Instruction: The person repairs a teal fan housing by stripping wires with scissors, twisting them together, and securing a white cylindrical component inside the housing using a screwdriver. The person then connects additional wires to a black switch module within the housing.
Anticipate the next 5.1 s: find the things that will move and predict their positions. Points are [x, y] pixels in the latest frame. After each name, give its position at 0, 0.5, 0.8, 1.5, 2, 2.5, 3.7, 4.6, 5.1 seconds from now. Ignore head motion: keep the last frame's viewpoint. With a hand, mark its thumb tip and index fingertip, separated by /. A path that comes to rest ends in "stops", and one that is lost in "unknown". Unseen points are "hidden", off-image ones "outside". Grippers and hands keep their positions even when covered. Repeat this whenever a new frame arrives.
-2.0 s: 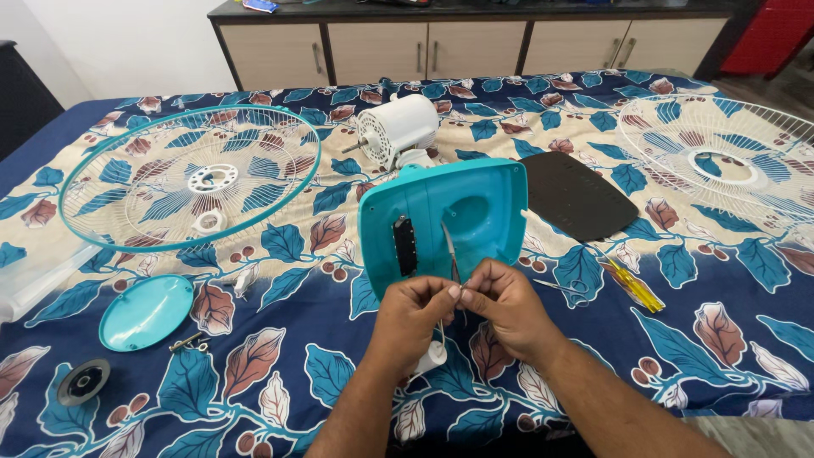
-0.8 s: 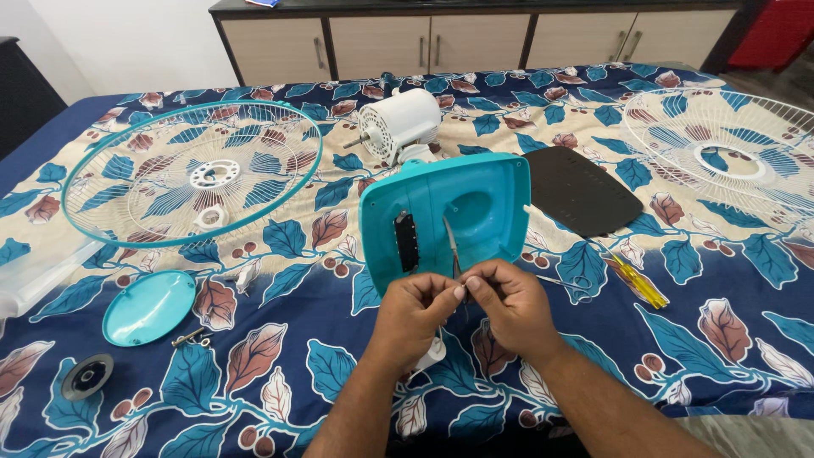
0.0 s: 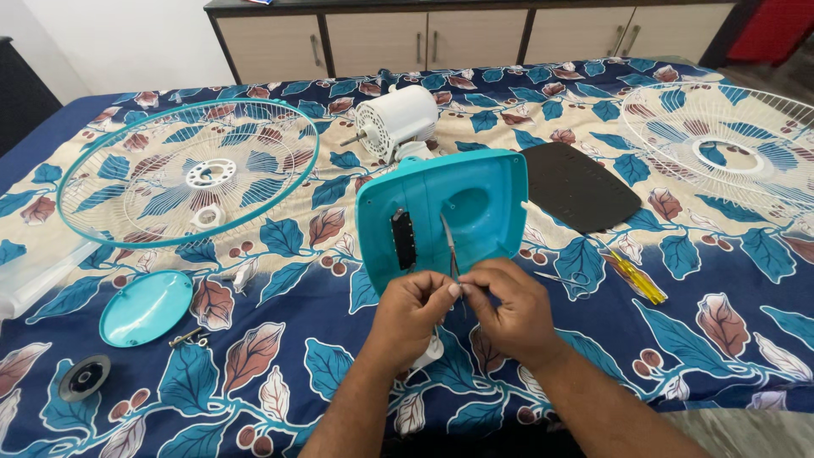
white cylindrical capacitor: [431, 349] [434, 350] [431, 352] [424, 351] [422, 350] [420, 356] [423, 362] stops
left hand: [456, 287]/[456, 300] [454, 288]/[452, 301] [454, 289]/[452, 303] [448, 286]/[446, 298] [448, 287]/[446, 301] [450, 294]/[448, 306] [458, 303]/[451, 316] [454, 306]/[448, 317] [443, 297]/[445, 309]
right hand: [465, 287]/[468, 280] [486, 284]/[470, 285] [470, 300]/[466, 288] [461, 300]/[460, 275] [461, 286]/[458, 301] [462, 312]/[462, 301] [472, 315]/[469, 314] [462, 308]/[459, 315] [465, 314]/[462, 304]

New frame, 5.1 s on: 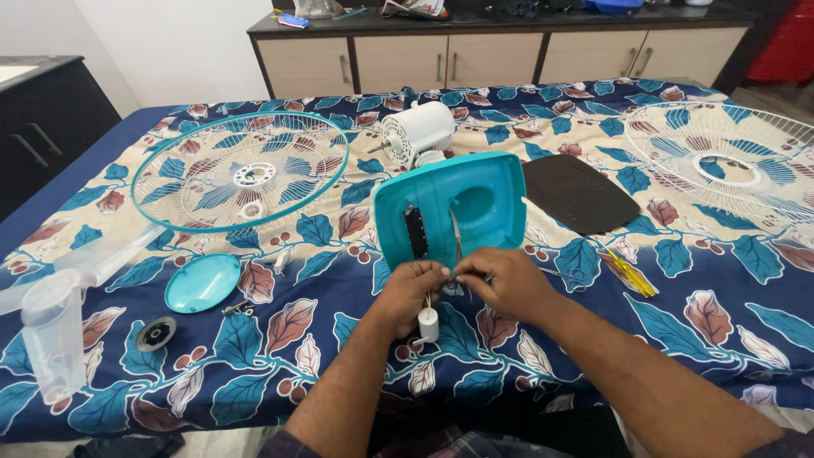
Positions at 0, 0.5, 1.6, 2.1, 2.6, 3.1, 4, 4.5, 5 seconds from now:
right hand: [462, 280]/[460, 272] [458, 275]/[457, 285] [466, 277]/[458, 267] [455, 280]/[459, 275] [467, 283]/[461, 269] [459, 282]/[461, 282] [463, 284]/[464, 287] [464, 285]/[462, 280] [461, 278]/[463, 292]

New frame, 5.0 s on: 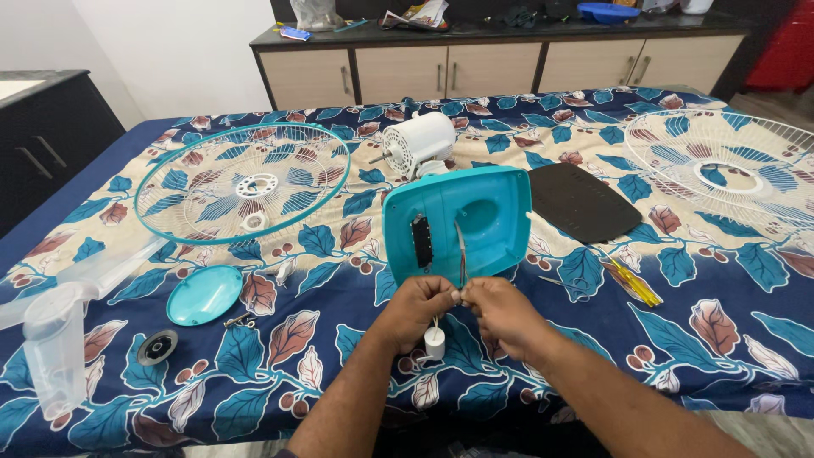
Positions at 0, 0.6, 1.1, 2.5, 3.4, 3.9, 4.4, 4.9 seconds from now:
white cylindrical capacitor: [435, 342] [435, 342] [434, 341] [433, 342] [454, 329] [440, 331] [449, 278] [462, 231]
left hand: [459, 295]/[453, 304] [458, 293]/[453, 302] [459, 293]/[456, 302] [431, 369]/[433, 329] [458, 347]/[457, 315] [430, 358]/[436, 315] [461, 310]/[446, 272] [478, 257]/[459, 230]
right hand: [466, 289]/[467, 304] [466, 300]/[468, 292] [473, 295]/[469, 291] [536, 291]/[548, 292] [537, 298]/[547, 293] [528, 302]/[516, 283] [541, 292]/[534, 284] [531, 286]/[530, 284]

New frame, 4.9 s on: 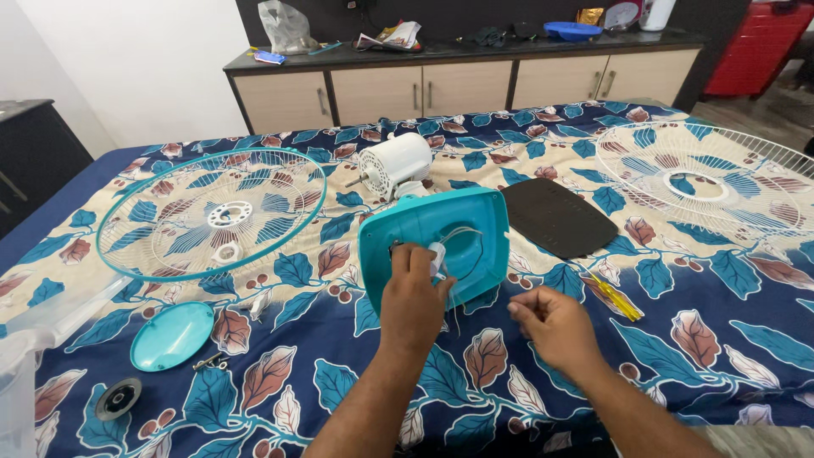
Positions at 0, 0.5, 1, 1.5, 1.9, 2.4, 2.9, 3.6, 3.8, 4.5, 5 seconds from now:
right hand: [510, 308]/[509, 306] [480, 267]/[463, 245] [477, 257]/[481, 254] [458, 284]/[464, 259] [474, 270]/[479, 253] [473, 269]/[476, 253] [481, 263]/[474, 252] [450, 287]/[451, 280] [458, 278]/[460, 268] [459, 279]/[457, 275] [456, 281]/[456, 277]

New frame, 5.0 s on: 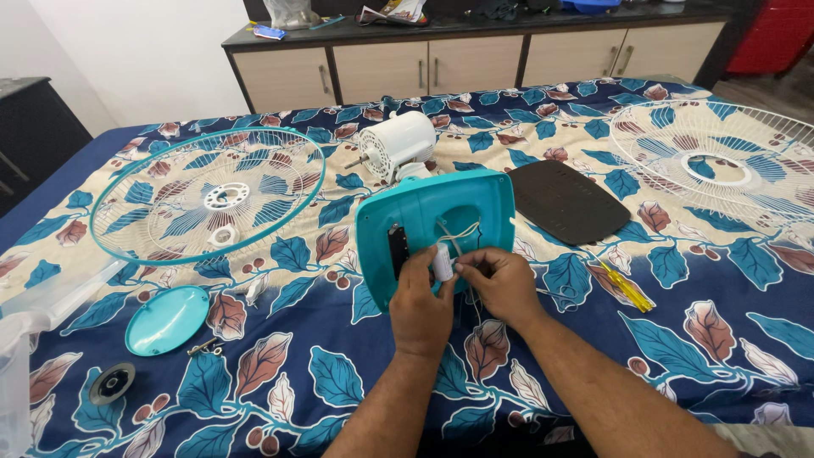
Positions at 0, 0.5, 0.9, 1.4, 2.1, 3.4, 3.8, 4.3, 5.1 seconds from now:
yellow-handled screwdriver: [625, 286] [625, 286] [625, 286] [625, 286] [625, 286] [558, 291] [486, 298] stops
right hand: [460, 269]/[460, 265] [455, 267]/[454, 259] [454, 264]/[453, 254] [453, 261]/[453, 253] [455, 262]/[456, 251] [561, 289]/[552, 278] [481, 303]/[479, 281] [481, 298]/[478, 274] [480, 295]/[479, 276]

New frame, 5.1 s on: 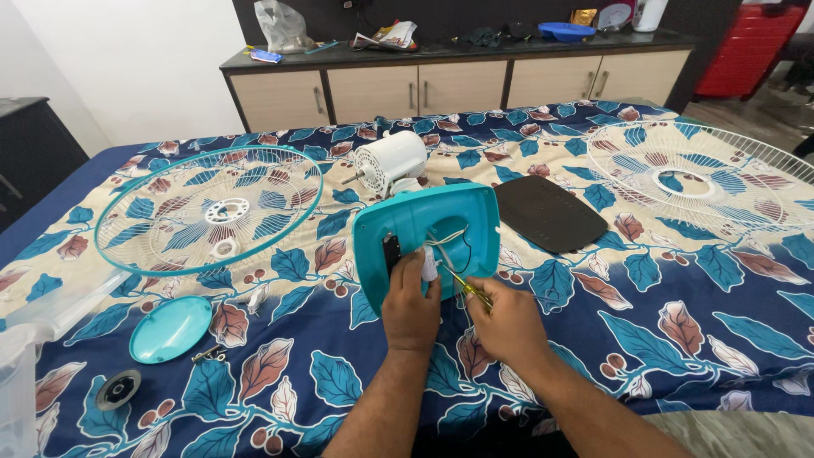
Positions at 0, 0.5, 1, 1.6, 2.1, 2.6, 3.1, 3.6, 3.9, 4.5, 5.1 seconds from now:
yellow-handled screwdriver: [473, 291] [467, 290] [473, 290] [467, 289] [473, 304] [470, 305] [468, 303] [458, 287] [464, 287] [460, 273] [463, 285]
left hand: [436, 274]/[421, 251] [437, 277]/[421, 252] [435, 275]/[420, 252] [435, 275]/[421, 252] [434, 273]/[419, 251] [434, 274]/[420, 250] [433, 274]/[418, 246] [429, 278]/[407, 250] [428, 285]/[406, 248] [369, 260]/[360, 247] [374, 259]/[369, 251]
right hand: [469, 295]/[468, 278] [471, 292]/[464, 288] [468, 296]/[477, 288] [465, 288]/[468, 302] [466, 287]/[466, 300] [461, 287]/[460, 298] [460, 289]/[460, 293] [455, 291]/[458, 292] [455, 289]/[462, 287] [461, 283]/[469, 283] [464, 274]/[461, 284]

